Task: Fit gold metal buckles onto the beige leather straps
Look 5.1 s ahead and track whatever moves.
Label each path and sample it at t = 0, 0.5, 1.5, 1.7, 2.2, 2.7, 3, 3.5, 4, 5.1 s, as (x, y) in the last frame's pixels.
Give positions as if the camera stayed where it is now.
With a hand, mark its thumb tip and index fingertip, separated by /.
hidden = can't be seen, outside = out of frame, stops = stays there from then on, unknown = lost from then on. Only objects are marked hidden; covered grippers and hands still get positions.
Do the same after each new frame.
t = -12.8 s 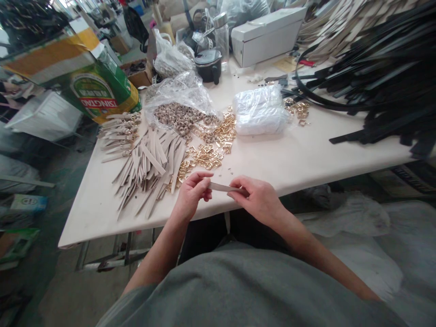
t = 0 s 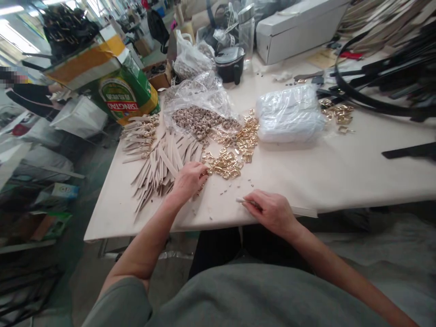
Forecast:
beige leather strap: (247, 203) (247, 204) (241, 206) (242, 208) (243, 210) (244, 210) (241, 210) (232, 201) (233, 204) (231, 200)
gold metal buckle: hidden (209, 166) (230, 202) (233, 204) (234, 207) (237, 207) (235, 207) (239, 207) (239, 210) (240, 206)
left hand: (207, 176)/(210, 172) (210, 168)/(210, 164) (229, 202)/(229, 194) (229, 201)/(233, 195) (235, 210)/(233, 199) (238, 211)/(237, 201) (235, 208)/(234, 197) (238, 206)/(228, 202) (239, 211)/(233, 206) (238, 204)/(236, 202)
right hand: (245, 202)/(247, 205) (245, 202)/(247, 205) (238, 208)/(239, 208) (240, 210)/(240, 210) (239, 214)/(237, 211) (240, 215)/(241, 218) (245, 215)/(242, 220) (240, 209)/(239, 215) (241, 215)/(242, 222) (242, 209)/(243, 216)

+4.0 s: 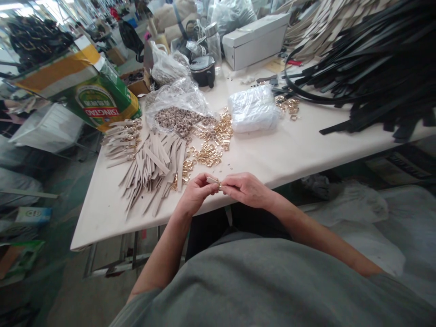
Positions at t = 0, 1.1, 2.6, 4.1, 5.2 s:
beige leather strap: (215, 182) (214, 180) (225, 161) (241, 140) (211, 151)
gold metal buckle: (220, 186) (221, 183) (218, 184) (243, 168) (223, 180)
left hand: (220, 185)/(216, 184) (219, 181)/(218, 181) (219, 176)/(218, 176) (191, 140)/(193, 140) (207, 172)/(205, 169)
right hand: (222, 189)/(224, 196) (223, 186)/(225, 192) (225, 174)/(226, 171) (241, 160)/(241, 164) (218, 173)/(222, 177)

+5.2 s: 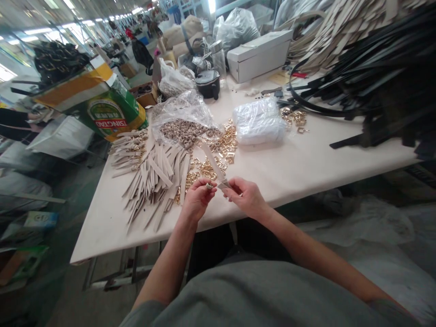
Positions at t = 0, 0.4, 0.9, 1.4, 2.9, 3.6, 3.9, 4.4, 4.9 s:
beige leather strap: (215, 165) (212, 168) (219, 175) (221, 181) (214, 176) (222, 171) stops
small beige keeper loop: (209, 185) (215, 187) (221, 189) (222, 190) (216, 188) (219, 189) (220, 185) (223, 186) (225, 185)
left hand: (211, 186)/(208, 183) (215, 188)/(213, 185) (220, 188)/(218, 187) (223, 191)/(219, 189) (218, 186)/(217, 188) (218, 187)/(219, 184) (219, 183)/(215, 180) (220, 184)/(218, 184) (226, 189)/(222, 182)
right hand: (222, 188)/(226, 192) (219, 190)/(223, 194) (225, 192)/(230, 197) (226, 192)/(234, 197) (223, 190)/(219, 186) (228, 186)/(227, 187) stops

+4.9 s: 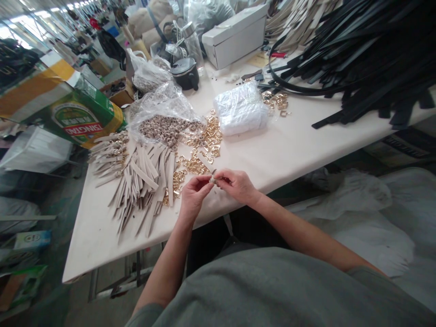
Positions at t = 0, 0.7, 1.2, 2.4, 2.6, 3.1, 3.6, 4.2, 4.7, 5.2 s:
beige leather strap: (209, 168) (207, 162) (196, 163) (196, 182) (191, 184) (197, 183) (202, 182) (195, 187) (194, 189) (198, 182)
right hand: (216, 181)/(214, 181) (221, 177)/(212, 161) (218, 181)/(210, 165) (219, 187)/(218, 190) (219, 186)/(218, 189) (218, 183)/(222, 189) (217, 183)/(221, 188) (219, 187)/(222, 190) (217, 185)/(220, 188) (216, 184)/(217, 187)

